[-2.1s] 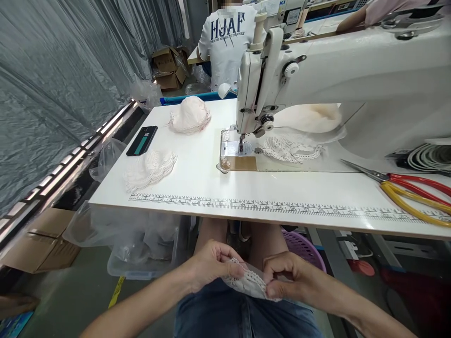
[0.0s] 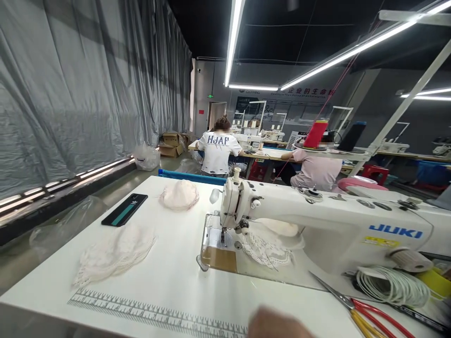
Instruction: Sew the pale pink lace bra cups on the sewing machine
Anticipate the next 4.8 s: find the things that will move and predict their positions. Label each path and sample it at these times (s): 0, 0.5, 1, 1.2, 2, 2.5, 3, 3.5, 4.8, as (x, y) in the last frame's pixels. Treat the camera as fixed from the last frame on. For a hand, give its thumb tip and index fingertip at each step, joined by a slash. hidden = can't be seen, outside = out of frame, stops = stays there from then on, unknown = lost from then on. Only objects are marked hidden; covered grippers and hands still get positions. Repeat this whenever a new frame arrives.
pale pink lace bra cup: (266, 250) (259, 328) outside outside outside outside outside outside outside

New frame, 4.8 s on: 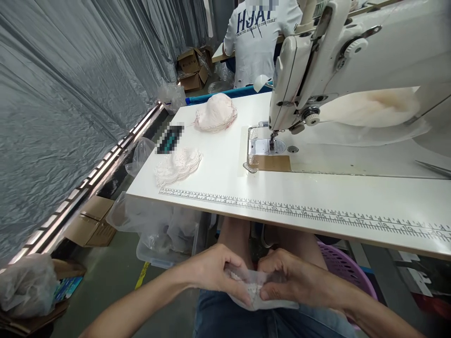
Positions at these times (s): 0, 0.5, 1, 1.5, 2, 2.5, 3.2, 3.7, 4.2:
pale pink lace bra cup: (256, 288) (257, 286) (254, 285) (253, 286) (259, 298) (260, 300) (256, 275) (266, 284) (265, 287)
pale pink lace bra cup: (255, 293) (255, 291) (252, 289) (253, 289) (257, 304) (258, 305) (258, 279) (266, 287) (265, 290)
left hand: (255, 308)/(252, 289) (258, 300)/(251, 286) (262, 311)/(244, 287) (263, 316)/(238, 296) (264, 308)/(261, 306) (258, 296)/(259, 296) (238, 246)/(232, 240) (262, 289)/(259, 282) (265, 297)/(265, 283)
right hand: (258, 296)/(265, 301) (262, 288)/(267, 295) (258, 289)/(269, 297) (256, 288)/(266, 303) (269, 308)/(269, 309) (271, 288)/(276, 300) (252, 255)/(251, 262) (268, 278)/(265, 284) (273, 284)/(267, 282)

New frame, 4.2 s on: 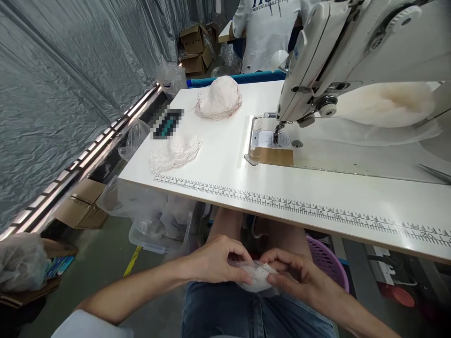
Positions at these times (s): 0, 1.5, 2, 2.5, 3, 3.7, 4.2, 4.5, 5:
pale pink lace bra cup: (257, 277) (254, 291) (262, 286) (262, 285) (261, 283) (252, 284) (261, 284) (256, 286) (260, 286)
pale pink lace bra cup: (257, 280) (253, 296) (262, 289) (262, 288) (261, 286) (252, 287) (259, 287) stops
left hand: (257, 286)/(256, 272) (248, 291)/(259, 287) (245, 294)/(251, 286) (245, 294)/(253, 285) (253, 301)/(256, 286) (236, 295)/(250, 286) (261, 293)/(255, 287) (253, 297)/(250, 288) (258, 290)/(255, 288)
right hand: (266, 275)/(259, 272) (263, 282)/(266, 289) (269, 275)/(276, 284) (269, 273)/(275, 281) (269, 269)/(275, 279) (263, 269)/(270, 280) (258, 278)/(265, 287) (258, 285)/(264, 288) (264, 286)/(268, 278)

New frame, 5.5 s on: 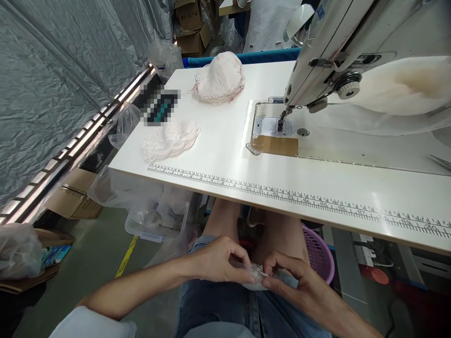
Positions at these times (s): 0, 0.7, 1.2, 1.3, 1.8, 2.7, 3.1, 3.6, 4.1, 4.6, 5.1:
pale pink lace bra cup: (258, 277) (255, 283) (254, 285) (254, 285) (259, 277) (263, 270) (261, 274) (256, 273) (273, 256) (299, 231) (312, 253)
pale pink lace bra cup: (256, 280) (254, 288) (253, 289) (254, 288) (259, 280) (261, 271) (259, 273) (248, 273) (219, 167) (197, 144) (197, 144)
left hand: (257, 281)/(254, 280) (259, 284)/(256, 276) (257, 287)/(258, 281) (257, 288)/(259, 281) (259, 281)/(261, 271) (269, 280)/(263, 265) (266, 281)/(262, 268) (262, 277)/(264, 254) (229, 127)/(221, 139) (341, 237)/(312, 205) (344, 248)/(311, 236)
right hand: (261, 273)/(268, 280) (262, 271)/(271, 282) (257, 280)/(262, 283) (257, 280)/(264, 286) (271, 269)/(262, 272) (273, 268)/(273, 268) (276, 281)/(275, 267) (270, 263)/(274, 270) unknown

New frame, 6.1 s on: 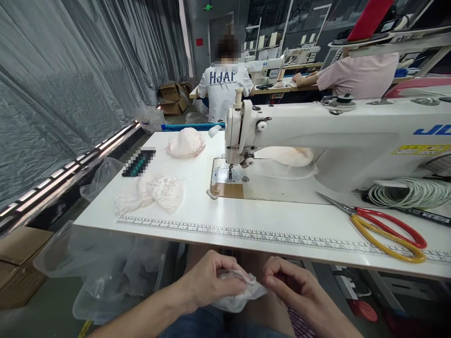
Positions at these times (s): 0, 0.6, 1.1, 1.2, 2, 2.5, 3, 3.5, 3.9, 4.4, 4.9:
pale pink lace bra cup: (238, 291) (241, 297) (255, 302) (268, 305) (259, 310) (259, 320) (262, 325) (264, 330) (261, 326) (255, 318) (259, 316)
left hand: (248, 287)/(253, 283) (249, 295)/(256, 294) (262, 302)/(268, 308) (274, 310)/(275, 314) (279, 316)/(267, 314) (271, 324)/(268, 322) outside/(266, 330) outside/(264, 333) (274, 332)/(261, 328) (264, 295)/(240, 314) (264, 325)/(255, 320)
right hand: (263, 272)/(270, 289) (261, 291)/(262, 303) (282, 289)/(284, 307) (292, 294)/(294, 314) (282, 307)/(272, 306) (333, 318)/(319, 319) (272, 315)/(282, 336) (272, 323)/outside (272, 317)/(279, 336) (262, 304)/(272, 327) (262, 301)/(272, 323)

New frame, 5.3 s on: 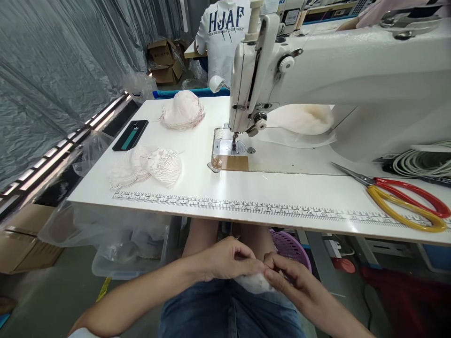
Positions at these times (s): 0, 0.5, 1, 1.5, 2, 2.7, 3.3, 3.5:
pale pink lace bra cup: (256, 280) (255, 281) (250, 279) (248, 275) (212, 217) (220, 177) (228, 173) (228, 175)
left hand: (267, 271)/(253, 278) (264, 286)/(256, 279) (260, 276)/(248, 279) (248, 284)/(243, 275) (235, 200)/(226, 199) (234, 159)/(227, 152) (221, 149)/(229, 153) (229, 155)/(232, 159)
right hand: (263, 268)/(273, 287) (262, 270)/(270, 288) (257, 268)/(267, 284) (252, 263)/(264, 282) unknown

